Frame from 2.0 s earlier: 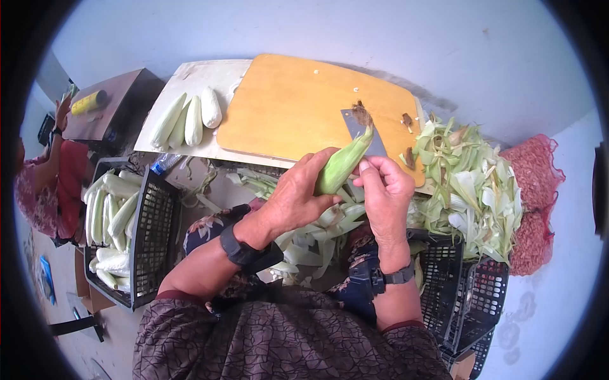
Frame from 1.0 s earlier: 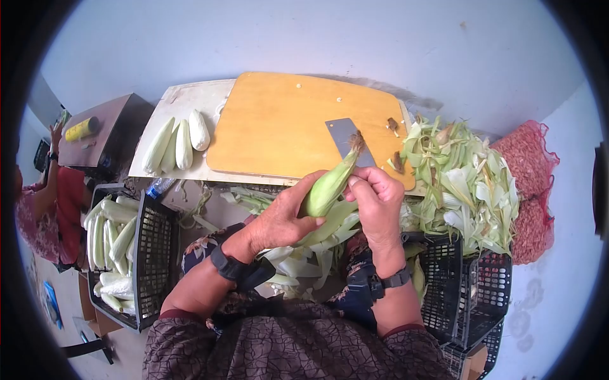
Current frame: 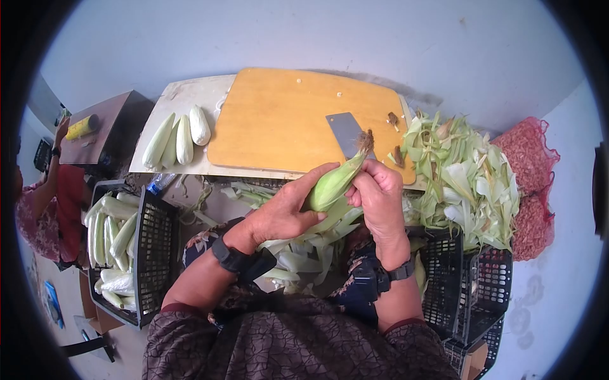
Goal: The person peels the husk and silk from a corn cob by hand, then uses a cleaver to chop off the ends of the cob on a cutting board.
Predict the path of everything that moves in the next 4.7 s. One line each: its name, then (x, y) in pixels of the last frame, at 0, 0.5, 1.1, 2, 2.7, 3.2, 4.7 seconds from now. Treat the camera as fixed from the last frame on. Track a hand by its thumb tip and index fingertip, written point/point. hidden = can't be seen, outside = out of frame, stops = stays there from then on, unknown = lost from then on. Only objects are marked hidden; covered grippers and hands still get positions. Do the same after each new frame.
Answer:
ear of corn: (337, 181) (313, 178) (259, 152) (235, 173) (271, 197) (290, 193) (314, 205)
bunch of green corn husks: hidden hidden (312, 174) (360, 192) (305, 261) (323, 253) (325, 275)
left hand: (323, 216)/(336, 165) (331, 172)/(337, 157) (231, 115)/(250, 115) (176, 123)/(190, 121) (238, 137)/(262, 141) (246, 139)/(272, 145) (297, 161)/(312, 161)
right hand: (351, 172)/(344, 176) (338, 170)/(332, 175) (352, 169)/(346, 179) (449, 255)/(443, 256) (306, 299)/(324, 276) (314, 248)/(331, 220) (323, 264)/(324, 240)

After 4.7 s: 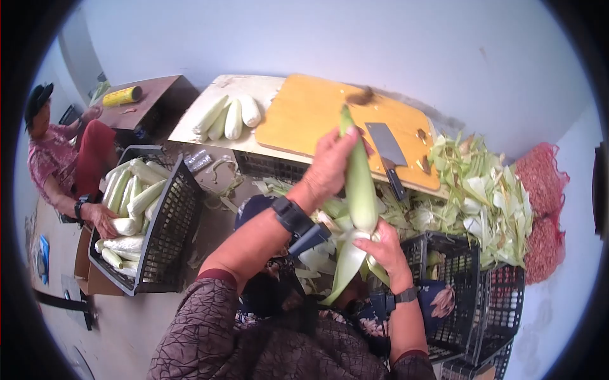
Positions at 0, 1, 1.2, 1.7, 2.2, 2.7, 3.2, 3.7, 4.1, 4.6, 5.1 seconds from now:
ear of corn: (359, 176) (349, 181) (351, 186) (351, 186) (352, 190) (350, 196) (350, 203) (349, 209) (347, 215) (347, 228) (334, 217)
bunch of green corn husks: (357, 255) (342, 259) (341, 259) (338, 257) (343, 264) (342, 265) (341, 268) (343, 271) (340, 275) (362, 272) (374, 232)
right hand: (356, 241)/(359, 219) (337, 240)/(342, 232) (338, 241)/(341, 234) (340, 237)/(349, 234) (343, 239)/(347, 238) (340, 244)/(344, 240) (337, 252)/(341, 250) (331, 260)/(336, 256) (326, 266)/(330, 261) (331, 275)/(331, 272) (372, 239)/(376, 237)

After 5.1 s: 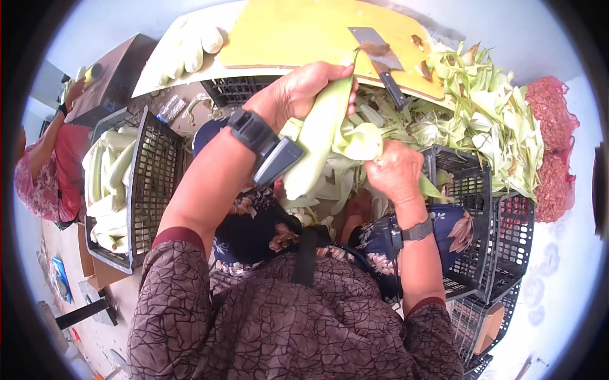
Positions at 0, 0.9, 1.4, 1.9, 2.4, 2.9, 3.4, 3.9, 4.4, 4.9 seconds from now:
ear of corn: (320, 131) (302, 104) (305, 100) (346, 95) (364, 102) (365, 106) (371, 101) stops
bunch of green corn husks: (373, 147) (427, 142) (358, 154) hidden hidden hidden hidden hidden hidden hidden
left hand: (352, 67)/(357, 89) (299, 35)/(317, 45) (273, 23)/(305, 30) (328, 30)/(362, 46) (351, 61)/(362, 70) (356, 95)/(363, 81) (357, 88)/(369, 81) (353, 78)/(359, 83) (344, 80)/(353, 85) (345, 75)/(351, 82)
right hand: (372, 155)/(376, 152) (461, 125)/(457, 122) (379, 136)/(402, 101) (343, 151)/(338, 144) (358, 144)/(362, 142) (357, 151)/(370, 143) (364, 149)/(384, 133) (365, 148)/(389, 134) stops

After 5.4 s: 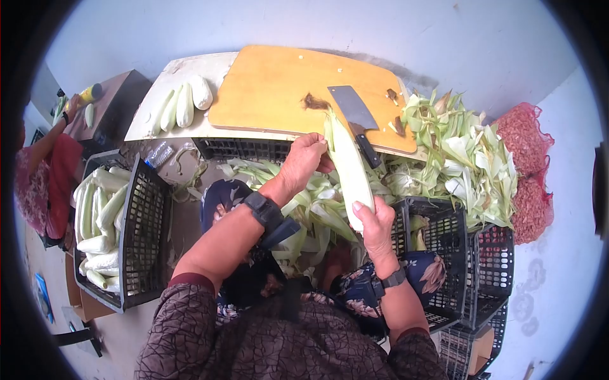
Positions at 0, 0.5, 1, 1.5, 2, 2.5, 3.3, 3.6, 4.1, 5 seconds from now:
ear of corn: (349, 171) (340, 175) (341, 175) (373, 163) (334, 174) (316, 171) (290, 131) (302, 138) (301, 135) (320, 172)
left hand: (326, 141)/(331, 149) (316, 139)/(317, 149) (336, 162)/(341, 170) (333, 145)/(334, 161) (331, 144)/(341, 156) (311, 130)/(333, 153) (280, 105)/(293, 110) (286, 109)/(314, 112) (285, 108)/(316, 114) (318, 125)/(348, 150)
right hand: (357, 203)/(354, 202) (343, 212)/(353, 204) (350, 214)/(355, 199) (371, 199)/(374, 193) (347, 212)/(366, 187) (331, 200)/(329, 185) (354, 212)/(377, 175) (316, 204)/(314, 176) (306, 203)/(305, 218) (298, 248)/(308, 248)

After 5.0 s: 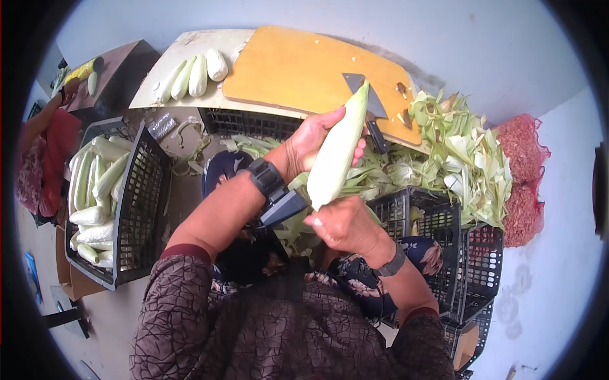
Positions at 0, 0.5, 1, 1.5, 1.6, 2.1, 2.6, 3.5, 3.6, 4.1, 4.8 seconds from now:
ear of corn: (339, 150) (334, 134) (360, 151) (349, 153) (349, 153) (347, 155) (344, 160) (351, 155) (350, 154) (381, 155) (345, 155)
pale corn husk leaf: hidden hidden hidden hidden hidden hidden hidden hidden hidden (364, 193) (365, 175)
left hand: (341, 105)/(367, 132) (328, 105)/(342, 120) (352, 122)/(360, 130) (330, 118)/(337, 124) (329, 118)/(337, 126) (328, 117)/(335, 127) (325, 114)/(330, 119) (327, 114)/(334, 114) (326, 116)/(332, 114) (355, 201)/(359, 204) (340, 116)/(349, 127)
right hand: (311, 223)/(321, 223) (350, 185)/(363, 163) (356, 190)/(351, 185) (347, 197)/(355, 186) (347, 197)/(355, 186) (351, 198)/(353, 190) (350, 199)/(346, 195) (355, 194)/(341, 185) (363, 190)/(347, 182) (393, 178)/(378, 175) (370, 184)/(372, 167)

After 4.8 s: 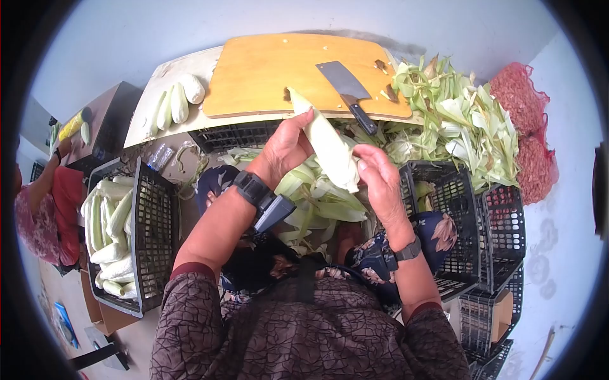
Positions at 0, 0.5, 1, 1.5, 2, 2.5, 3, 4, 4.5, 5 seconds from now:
ear of corn: (326, 144) (317, 144) (248, 95) (302, 124) (344, 132) (339, 140) (339, 143) stops
pale corn husk leaf: (350, 160) (340, 162) (357, 219) (337, 201) stops
left hand: (312, 107)/(326, 116) (306, 103)/(324, 117) (212, 84)/(229, 76) (281, 95)/(298, 99) (331, 121)/(339, 112) (329, 125)/(334, 118) (325, 129)/(337, 121) (328, 130)/(335, 114) (333, 129)/(331, 121) (310, 116)/(318, 119)
right hand: (357, 168)/(356, 151) (343, 171)/(337, 141) (368, 226)/(366, 212) (344, 169)/(347, 144) (374, 157)/(352, 162) (358, 171)/(343, 177) (347, 179)/(345, 179) (357, 178)/(352, 172) (340, 185)/(346, 170) (343, 183)/(355, 173)

